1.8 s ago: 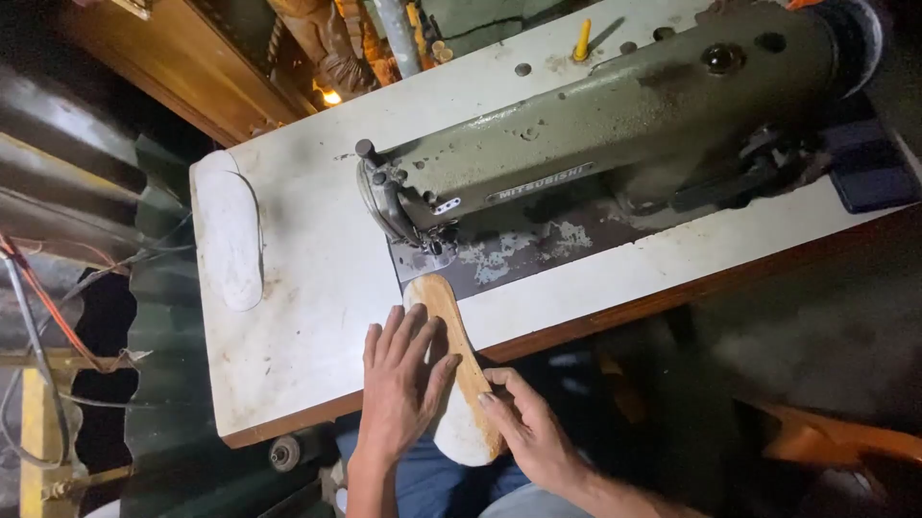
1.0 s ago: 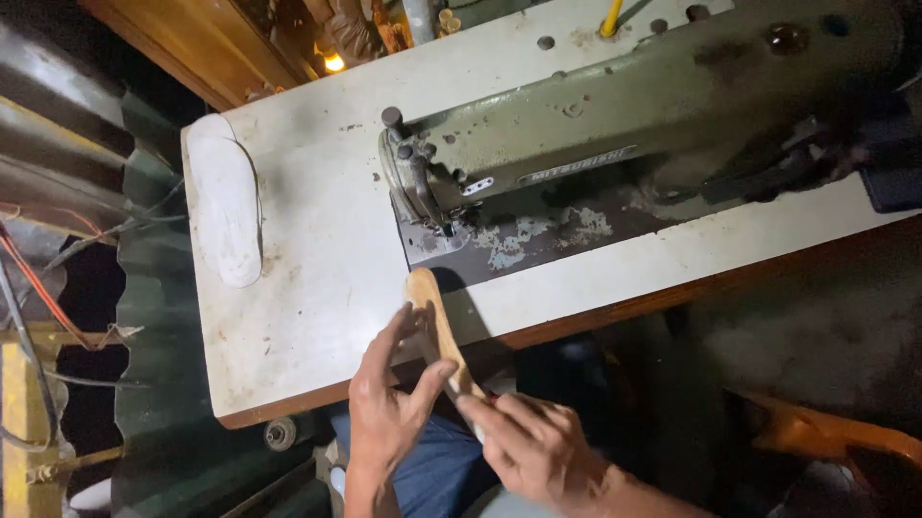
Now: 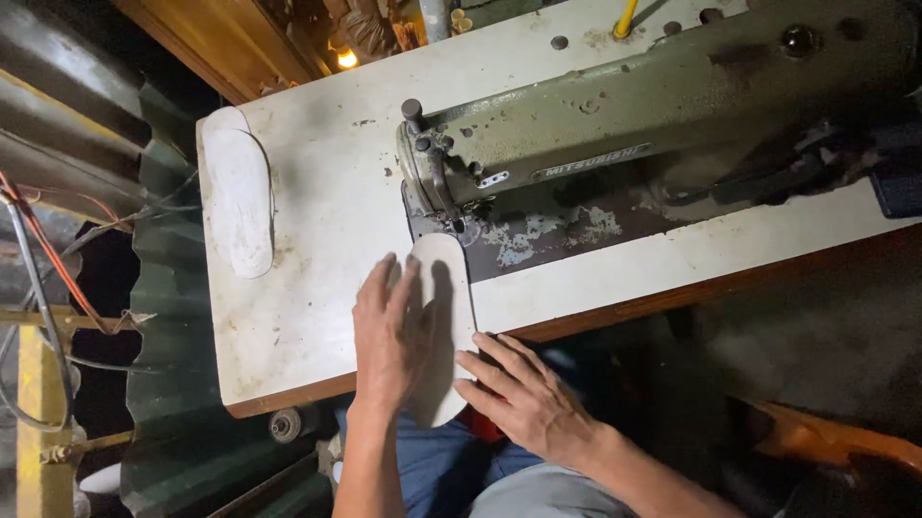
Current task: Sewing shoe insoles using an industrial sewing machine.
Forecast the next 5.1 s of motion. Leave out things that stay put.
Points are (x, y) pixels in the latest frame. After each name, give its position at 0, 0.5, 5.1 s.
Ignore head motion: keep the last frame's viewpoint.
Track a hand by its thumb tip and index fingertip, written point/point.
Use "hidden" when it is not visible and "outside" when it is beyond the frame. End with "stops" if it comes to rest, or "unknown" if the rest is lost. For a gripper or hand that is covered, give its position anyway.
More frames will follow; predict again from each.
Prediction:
left hand: (428, 307)/(414, 262) (461, 309)/(452, 283) (442, 288)/(434, 253)
right hand: (477, 388)/(461, 384) (489, 370)/(483, 352) unknown

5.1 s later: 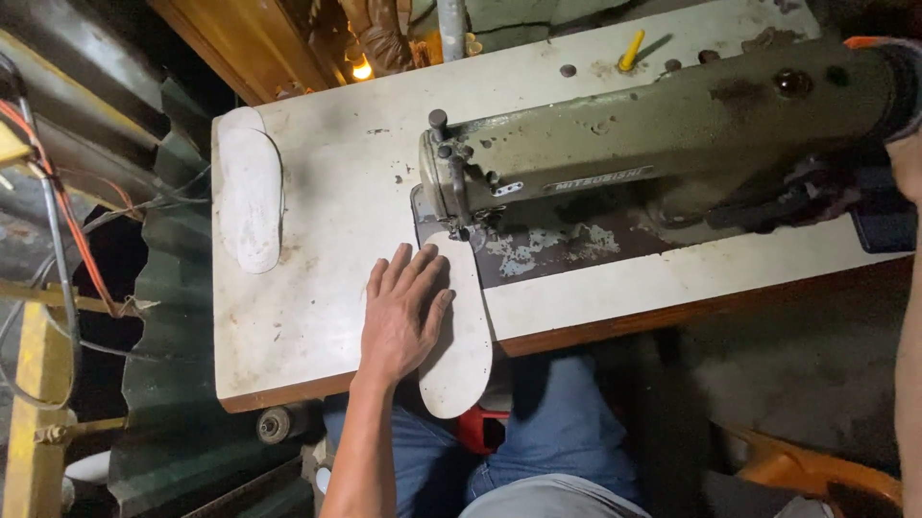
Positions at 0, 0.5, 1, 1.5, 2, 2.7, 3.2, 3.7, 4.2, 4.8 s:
white insole with tan underside: (455, 325) (453, 325) (455, 321) (452, 315) (450, 305) (450, 290) (450, 279) (453, 273) (453, 267) (448, 264)
left hand: (450, 293)/(444, 259) (449, 295)/(442, 261) (446, 295)/(441, 260) (446, 295)/(439, 261) (449, 294)/(440, 260) (449, 296)/(437, 261) (448, 293)/(436, 262) (445, 294)/(435, 262) (447, 352)/(434, 299) (442, 363)/(429, 309)

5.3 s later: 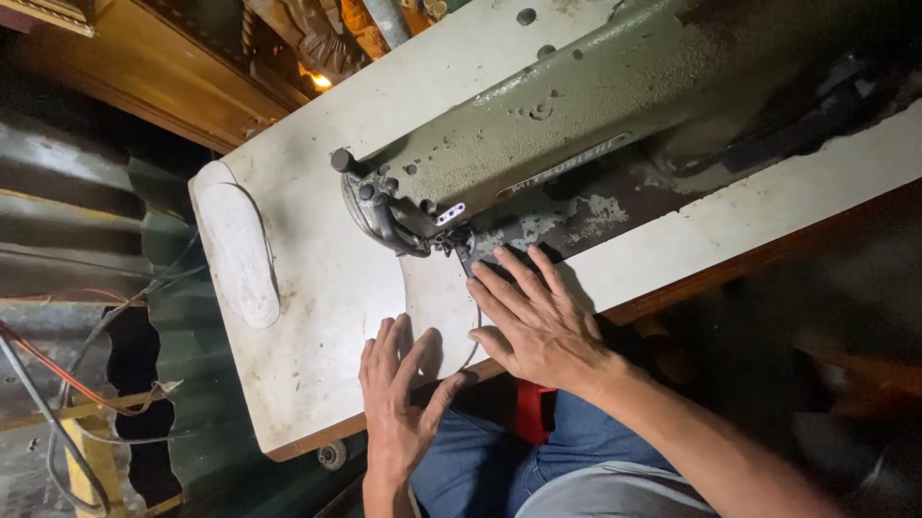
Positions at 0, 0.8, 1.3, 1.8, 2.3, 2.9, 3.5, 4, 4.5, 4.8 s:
white insole with tan underside: (434, 279) (434, 270) (431, 264) (427, 263) (427, 261) (424, 259) (418, 259) (405, 256) (400, 246) (400, 234)
left hand: (460, 379)/(431, 334) (452, 371)/(428, 332) (448, 363)/(425, 323) (445, 353)/(426, 316) (444, 347)/(425, 310) (442, 339)/(426, 307) (438, 327)/(427, 299) (441, 319)/(428, 294) (392, 280)/(399, 243) (397, 258)/(401, 220)

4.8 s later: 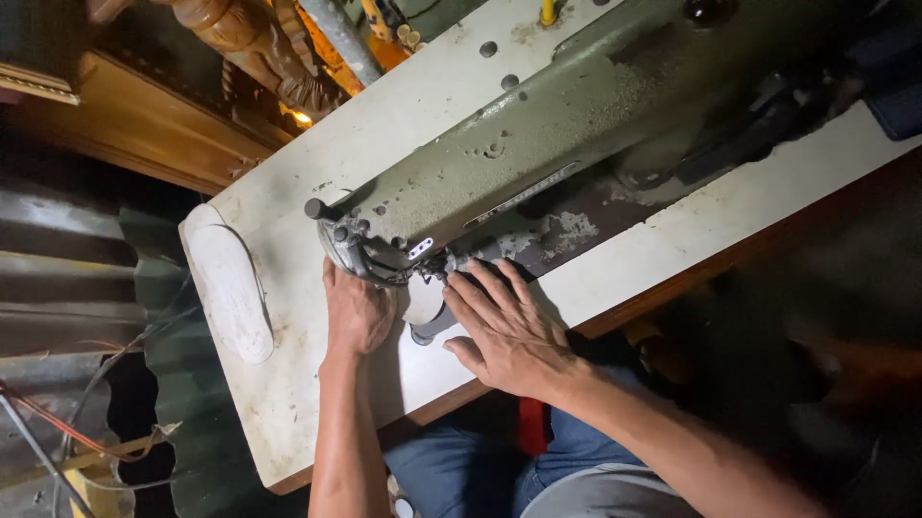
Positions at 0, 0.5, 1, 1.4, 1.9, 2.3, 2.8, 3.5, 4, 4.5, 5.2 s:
white insole with tan underside: (383, 263) (375, 263) (370, 268) (364, 280) (361, 295) (352, 295) (361, 305) (394, 341) (424, 353) (427, 350) (428, 340)
left hand: (383, 285)/(385, 247) (391, 273)/(381, 247) (384, 278)/(365, 250) (386, 293)/(361, 266) (388, 328)/(361, 301) (378, 334)/(355, 297) (384, 353)/(353, 319) (433, 423)/(400, 393) (454, 445)/(436, 417) (463, 439)/(447, 413) (463, 431)/(450, 403)
right hand: (444, 345)/(443, 292) (444, 344)/(441, 292) (442, 343)/(440, 290) (444, 345)/(444, 291) (444, 347)/(443, 289) (446, 347)/(443, 286) (446, 347)/(443, 286) (445, 341)/(441, 285) (450, 334)/(443, 286) stops

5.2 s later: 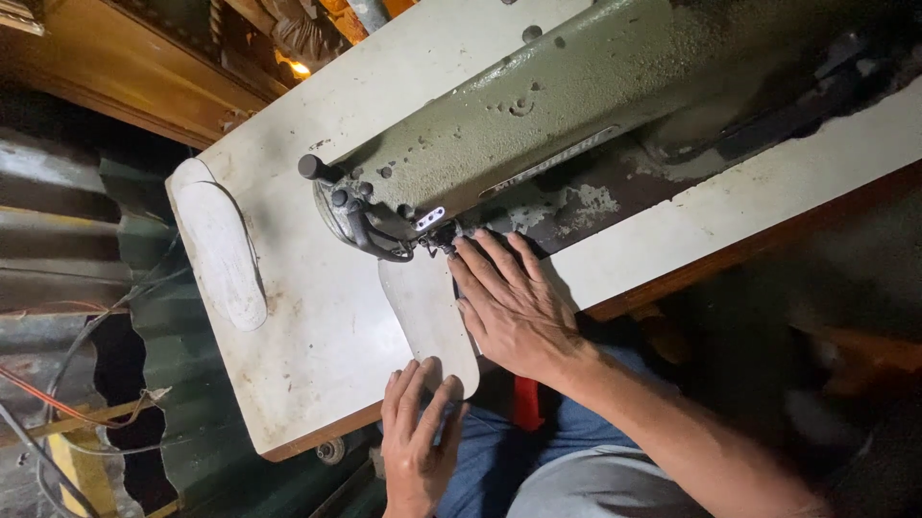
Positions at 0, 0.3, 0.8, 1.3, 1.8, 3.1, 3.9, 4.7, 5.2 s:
white insole with tan underside: (431, 312) (430, 307) (432, 299) (431, 293) (430, 290) (428, 282) stops
left hand: (463, 407)/(451, 378) (460, 399)/(451, 372) (464, 389)/(452, 359) (468, 383)/(453, 353) (465, 377)/(450, 348) (469, 365)/(451, 337) stops
right hand: (458, 301)/(449, 257) (461, 301)/(450, 258) (465, 302)/(450, 258) (470, 300)/(451, 262) stops

